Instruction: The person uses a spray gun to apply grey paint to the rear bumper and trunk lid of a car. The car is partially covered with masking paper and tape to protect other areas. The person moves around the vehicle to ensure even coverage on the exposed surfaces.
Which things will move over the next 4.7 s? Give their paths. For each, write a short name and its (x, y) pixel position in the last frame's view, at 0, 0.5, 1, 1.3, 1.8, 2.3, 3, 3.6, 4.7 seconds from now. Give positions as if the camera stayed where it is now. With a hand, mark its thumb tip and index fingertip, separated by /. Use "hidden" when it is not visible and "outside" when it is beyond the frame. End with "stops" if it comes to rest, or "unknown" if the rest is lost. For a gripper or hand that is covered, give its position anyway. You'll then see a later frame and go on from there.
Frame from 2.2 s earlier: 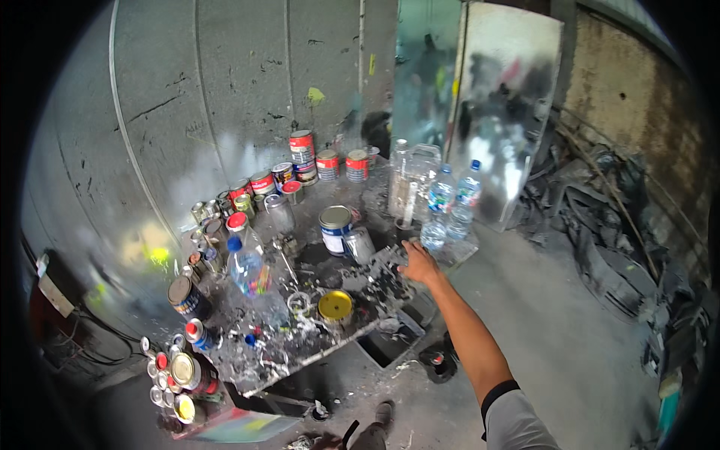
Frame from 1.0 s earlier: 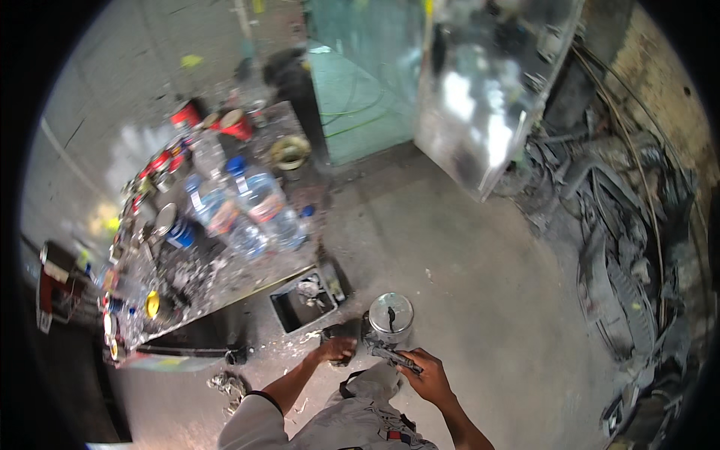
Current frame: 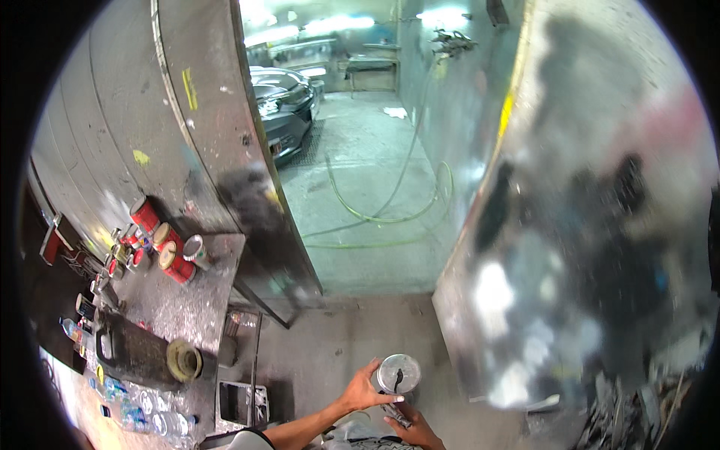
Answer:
metal spray gun with cup: (397, 391) (400, 229) (388, 150) (382, 115) (372, 89) (366, 93) (368, 117) hidden (161, 125)
green air hose: (377, 219) (377, 219) (377, 219) (377, 219) (377, 219) (377, 219) (302, 232) (242, 198) (141, 204)
left hand: (398, 396)/(387, 363) (377, 226)/(370, 216) (346, 227)/(344, 233) (338, 220)/(336, 226) (326, 178)/(326, 181) (327, 152)/(326, 156) (329, 162)/(325, 164) (272, 118)/(269, 123) (152, 138)/(155, 144)
right hand: (386, 419)/(390, 402) (399, 254)/(395, 245) (383, 169)/(383, 167) (388, 131)/(387, 130) (366, 103)/(369, 105) (365, 102)/(367, 107) (371, 125)/(374, 129) (299, 92)/(299, 95) (164, 125)/(164, 126)

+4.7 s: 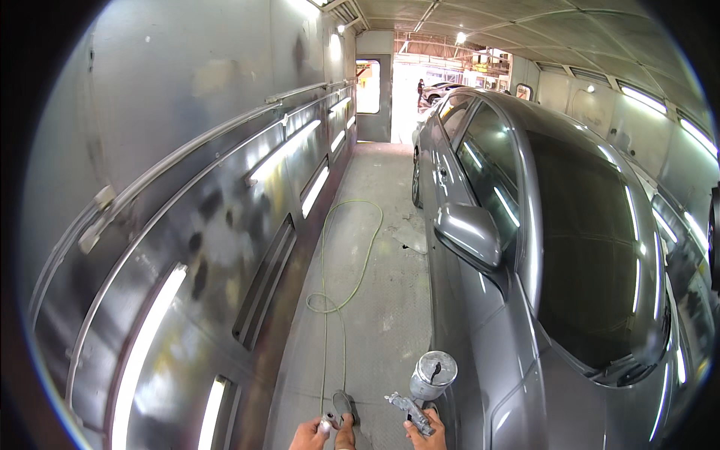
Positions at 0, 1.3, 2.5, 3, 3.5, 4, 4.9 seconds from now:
metal spray gun with cup: (422, 394) (379, 112) (384, 95) (416, 89) (429, 88) (424, 99) (437, 104)
green air hose: (326, 337) (357, 130) (375, 111) (392, 111) (400, 110) (400, 105) (435, 118)
left hand: (328, 422)/(330, 425) (367, 146)/(367, 153) (377, 108)/(378, 113) (357, 138)/(356, 139) (359, 129)/(356, 130) (394, 103)/(394, 103) (423, 127)/(424, 129)
right hand: (407, 423)/(412, 414) (372, 117)/(372, 119) (379, 98)/(379, 99) (412, 92)/(413, 93) (426, 91)/(427, 93) (420, 101)/(422, 102) (436, 106)/(437, 108)

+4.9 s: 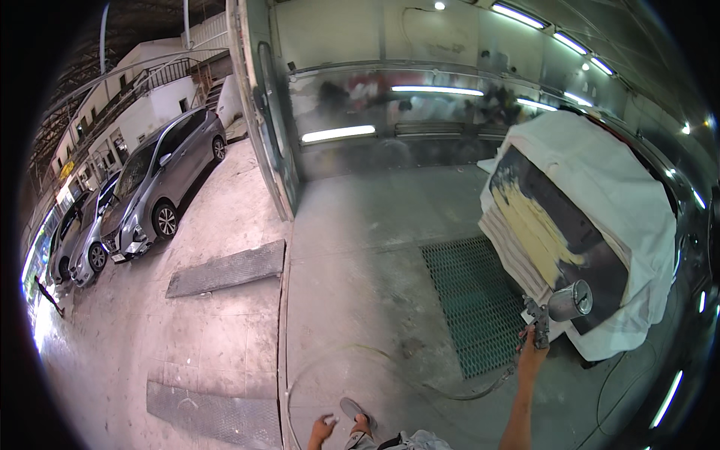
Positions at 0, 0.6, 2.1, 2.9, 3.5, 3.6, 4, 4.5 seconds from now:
metal spray gun with cup: (554, 310) (371, 233) (296, 175) (287, 159) (291, 162) (288, 164) (295, 163) (343, 165)
green air hose: (399, 367) (326, 323) (295, 207) (286, 194) (292, 189) (295, 189) (312, 188) (351, 188)
left hand: (334, 421)/(327, 415) (285, 382)/(285, 381) (297, 210)/(303, 210) (289, 197)/(293, 197) (294, 198)/(299, 199) (294, 201)/(298, 201) (292, 200)/(298, 201) (320, 201)/(324, 204)
right hand: (531, 326)/(527, 326) (360, 254)/(370, 262) (289, 186)/(292, 191) (279, 168)/(282, 172) (283, 171)/(287, 178) (282, 173)/(285, 180) (284, 172)/(290, 173) (330, 172)/(338, 171)

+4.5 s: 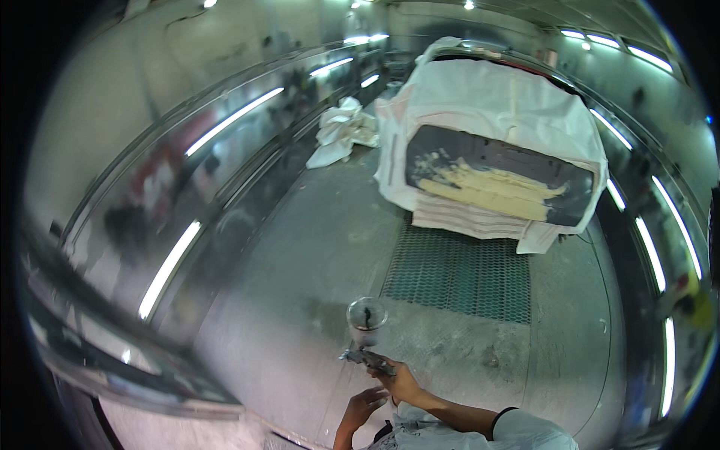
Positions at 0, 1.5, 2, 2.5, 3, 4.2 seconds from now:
metal spray gun with cup: (366, 340) (511, 176) (555, 194) (555, 193) (563, 195) (596, 211)
green air hose: (608, 349) (557, 247) (582, 238) (583, 237) (586, 238) (618, 260)
left hand: (382, 401)/(382, 395) (365, 266)/(367, 267) (397, 248)/(397, 252) (403, 243)/(404, 248) (443, 222)/(441, 226) (453, 247)/(449, 251)
right hand: (374, 371)/(373, 355) (503, 183)/(504, 186) (542, 196)/(540, 202) (544, 195)/(541, 201) (549, 194)/(548, 199) (586, 212)/(582, 216)

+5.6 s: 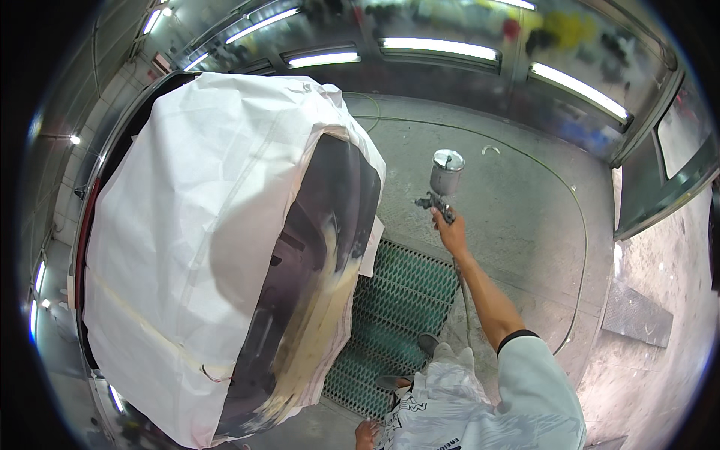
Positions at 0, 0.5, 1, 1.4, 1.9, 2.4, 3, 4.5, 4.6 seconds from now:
metal spray gun with cup: (442, 189) (436, 201) (433, 246) (436, 242) (378, 351) (386, 350) (367, 384) outside outside
green air hose: (582, 281) (579, 265) (577, 273) (573, 271) (551, 370) (538, 403) (507, 435) outside outside
left hand: (365, 418)/(370, 418) (374, 414)/(378, 414) (373, 417)/(374, 416) (370, 426)/(373, 424) (354, 449)/(357, 445) outside outside outside outside
right hand: (433, 210)/(436, 213) (429, 224)/(432, 226) (430, 269)/(433, 277) (426, 266)/(428, 269) (378, 376)/(383, 375) (380, 374)/(387, 372) (361, 404)/(366, 392) outside outside

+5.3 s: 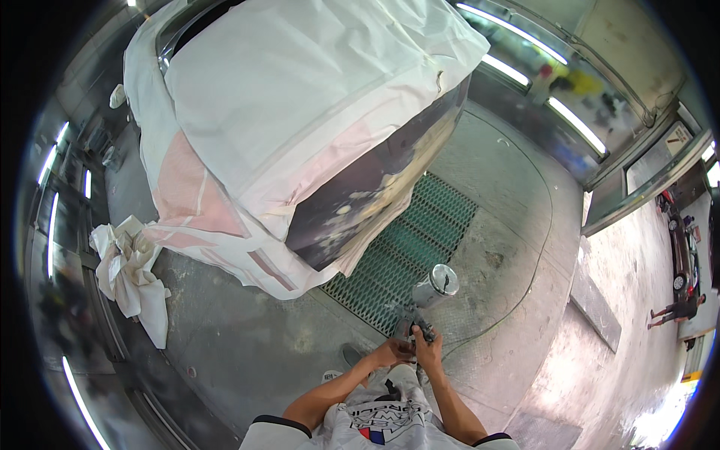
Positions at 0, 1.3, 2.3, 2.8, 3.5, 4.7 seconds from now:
metal spray gun with cup: (425, 304) (461, 236) (420, 240) (424, 238) (491, 211) (433, 247)
green air hose: (531, 287) (537, 282) (560, 253) (554, 246) (562, 263) (547, 272)
left hand: (412, 356)/(416, 354) (314, 379)/(313, 375) (324, 375)/(323, 373) (327, 386)/(327, 379) (319, 371)/(319, 371) (328, 374)/(327, 371)
right hand: (417, 325)/(414, 331) (440, 253)/(442, 249) (407, 273)/(413, 257) (406, 271)/(411, 256) (474, 231)/(471, 231) (434, 271)/(430, 271)

